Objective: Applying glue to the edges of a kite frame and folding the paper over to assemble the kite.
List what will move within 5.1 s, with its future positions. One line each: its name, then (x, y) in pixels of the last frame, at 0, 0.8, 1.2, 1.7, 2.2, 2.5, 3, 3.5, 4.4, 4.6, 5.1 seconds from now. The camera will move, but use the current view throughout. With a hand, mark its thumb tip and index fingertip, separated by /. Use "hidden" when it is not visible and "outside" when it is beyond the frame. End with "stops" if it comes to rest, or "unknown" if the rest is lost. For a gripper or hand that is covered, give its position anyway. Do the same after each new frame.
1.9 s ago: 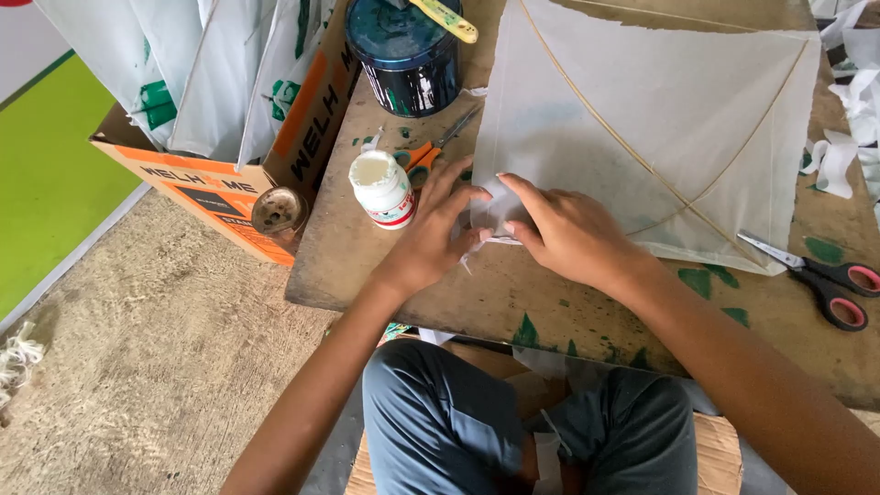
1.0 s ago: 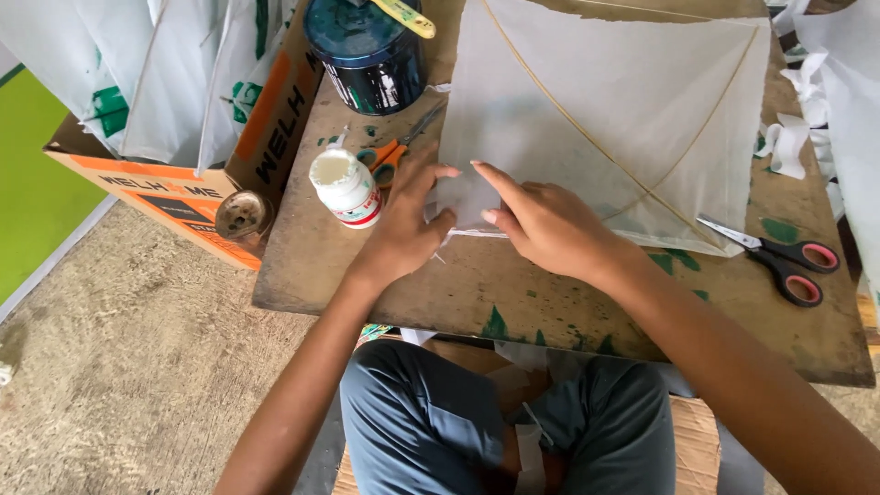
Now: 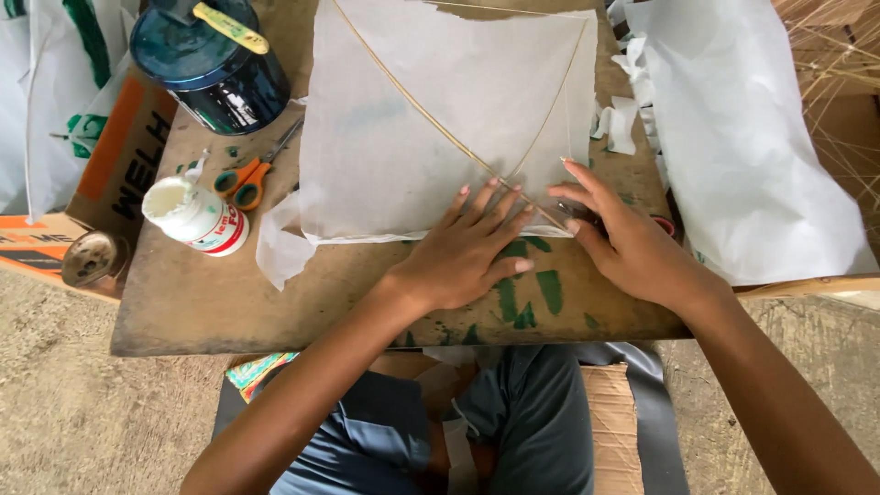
white glue jar with red label: (197, 216) (197, 216) (197, 216) (197, 216) (197, 216) (191, 220) (225, 218) (260, 233) (247, 236) (237, 239) (237, 238)
left hand: (527, 265)/(534, 208) (552, 288)/(553, 218) (538, 249)/(530, 184) (381, 183)/(386, 146) (158, 181)/(168, 152) (127, 181)/(148, 155) (160, 173)/(218, 164) (243, 212)/(249, 192) (240, 217)/(239, 197) stops
right hand: (576, 230)/(565, 157) (564, 230)/(575, 157) (561, 231)/(572, 152) (450, 199)/(442, 141) (238, 209)/(183, 165) (203, 237)/(158, 193) (249, 264)/(229, 231) (296, 296)/(271, 261) (292, 296)/(280, 257) (287, 290)/(267, 243) (284, 303)/(256, 262)

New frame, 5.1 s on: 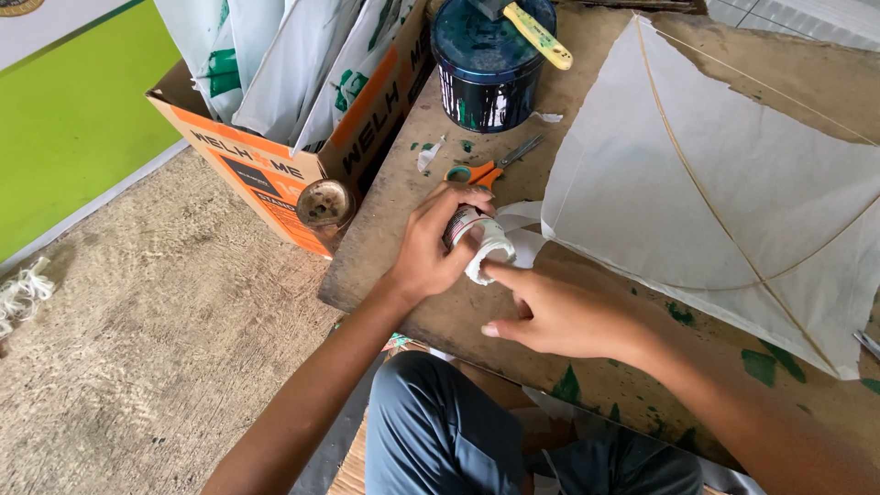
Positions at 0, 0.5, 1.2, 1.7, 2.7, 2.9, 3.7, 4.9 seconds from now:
white paper kite with bamboo frame: (715, 195) (715, 195) (715, 195) (715, 195) (681, 201) (668, 198) (686, 202) (734, 199)
white glue jar with red label: (478, 243) (485, 248) (481, 244) (451, 207) (430, 203) stops
left hand: (480, 225)/(488, 204) (486, 229)/(493, 209) (477, 217)/(488, 199) (420, 169)/(451, 154) (800, 321)/(831, 295) (779, 334)/(779, 280) (766, 356)/(760, 306) (693, 297)/(679, 232)
right hand: (498, 323)/(474, 267) (499, 322)/(494, 281) (494, 323)/(486, 270) (582, 244)/(521, 215) outside outside outside outside

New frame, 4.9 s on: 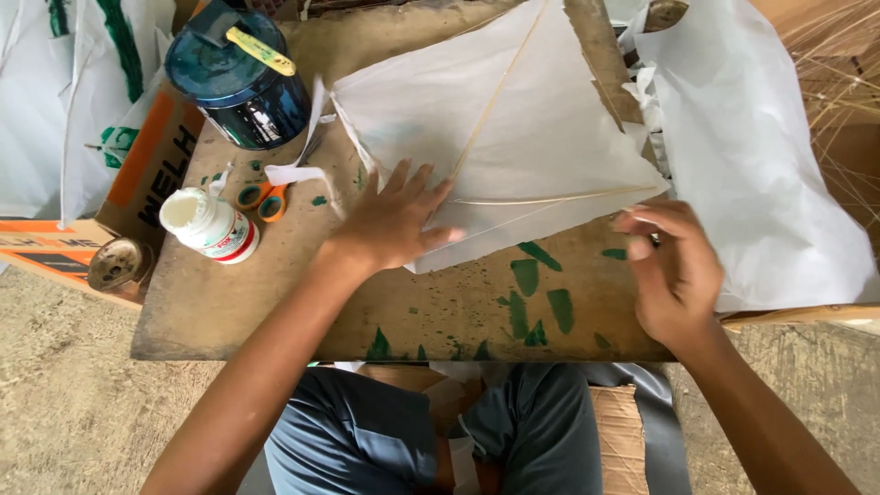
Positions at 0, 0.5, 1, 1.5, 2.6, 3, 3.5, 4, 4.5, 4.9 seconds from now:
white paper kite with bamboo frame: (498, 140) (511, 159) (503, 157) (528, 187) (541, 196) (513, 175) (535, 169) (541, 167) stops
left hand: (461, 230)/(449, 181) (442, 225)/(422, 177) (399, 188)/(390, 140) (440, 220)/(436, 172) (350, 185)/(353, 160) (346, 188)/(353, 158) (348, 196)/(370, 179) (355, 199)/(373, 186) (364, 202)/(376, 190) (354, 197)/(370, 182)
right hand: (637, 240)/(632, 216) (633, 204)/(640, 174) (566, 214)/(564, 180) (504, 221)/(497, 174) (377, 212)/(369, 154) (408, 255)/(380, 201) (381, 223)/(373, 172) (384, 236)/(381, 192) (404, 271)/(406, 222) (425, 264)/(414, 215)

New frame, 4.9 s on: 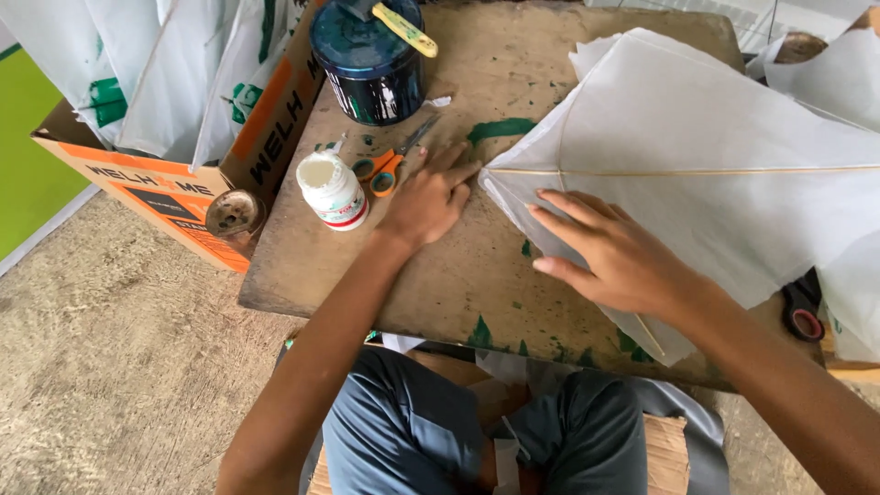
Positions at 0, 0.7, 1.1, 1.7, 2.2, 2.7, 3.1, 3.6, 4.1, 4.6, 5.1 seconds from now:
white paper kite with bamboo frame: (674, 186) (668, 190) (669, 188) (672, 186) (674, 188) (682, 198) (689, 203) (671, 172) (648, 166) stops
white glue jar with red label: (333, 191) (333, 191) (333, 191) (333, 191) (333, 191) (333, 191) (333, 191) (333, 191) (333, 191) (333, 191) (381, 197)
left hand: (465, 185)/(478, 173) (467, 188)/(481, 176) (464, 190)/(482, 176) (472, 183)/(484, 167) (472, 192)/(483, 174) (471, 194)/(487, 169) (481, 186)/(490, 145) (475, 184)/(479, 142) (410, 125)/(421, 100) (276, 149)/(290, 137) (342, 156)/(382, 151)
right hand: (538, 262)/(529, 211) (491, 239)/(486, 188) (520, 274)/(507, 217) (564, 282)/(543, 229) (517, 255)/(500, 212) (562, 303)/(541, 252) (554, 282)/(540, 217) (535, 246)/(528, 180) (505, 164)/(495, 105) (337, 236)/(320, 187) (389, 250)/(384, 218)

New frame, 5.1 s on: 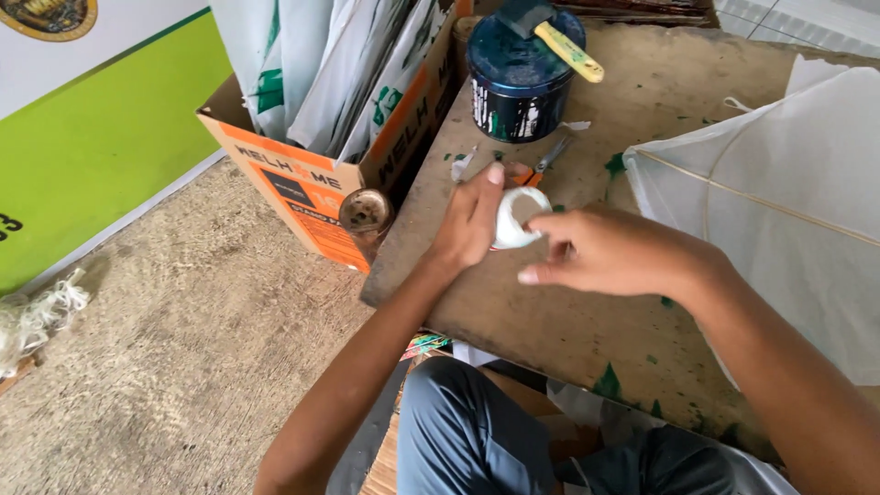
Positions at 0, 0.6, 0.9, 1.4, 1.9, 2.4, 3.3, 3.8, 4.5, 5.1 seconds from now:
white glue jar with red label: (518, 219) (578, 231) stops
left hand: (493, 173)/(528, 173) (566, 199)/(583, 203) (562, 203)/(580, 206) (567, 202)/(578, 205) (573, 208)/(581, 205) (570, 204)/(577, 205) (578, 223)/(574, 219) (576, 223)/(578, 217) stops
right hand: (529, 278)/(518, 240) (587, 296)/(570, 262) (579, 296)/(563, 245) (588, 318)/(562, 249) (595, 313)/(566, 255) (606, 305)/(572, 256) (577, 330)/(573, 264) (581, 327)/(566, 260) (581, 326)/(560, 249) (574, 317)/(561, 257)

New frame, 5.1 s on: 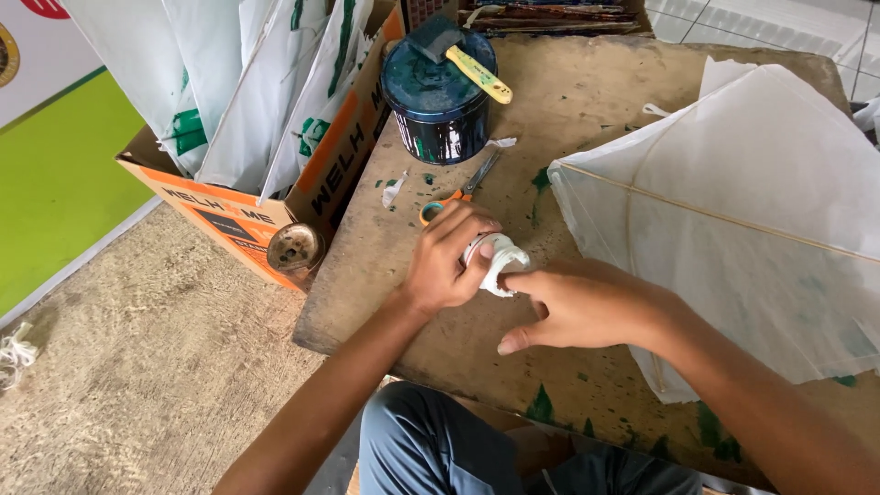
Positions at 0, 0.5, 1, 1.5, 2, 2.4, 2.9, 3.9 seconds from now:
white paper kite with bamboo frame: (736, 223) (736, 223) (736, 223) (736, 223) (771, 235) (775, 231) stops
white glue jar with red label: (496, 263) (494, 262) (459, 231) (448, 242) stops
left hand: (489, 243)/(500, 236) (485, 239)/(496, 237) (417, 201)/(457, 182) (370, 173)/(410, 153) (600, 223)/(627, 213) (579, 254)/(607, 231) (583, 256)/(601, 233) (638, 249)/(601, 241)
right hand: (500, 343)/(492, 279) (500, 337)/(498, 280) (616, 224)/(526, 217) (687, 241)/(640, 209) (629, 305)/(624, 245) (656, 322)/(641, 258) (621, 333)/(610, 269) (709, 386)/(692, 314)

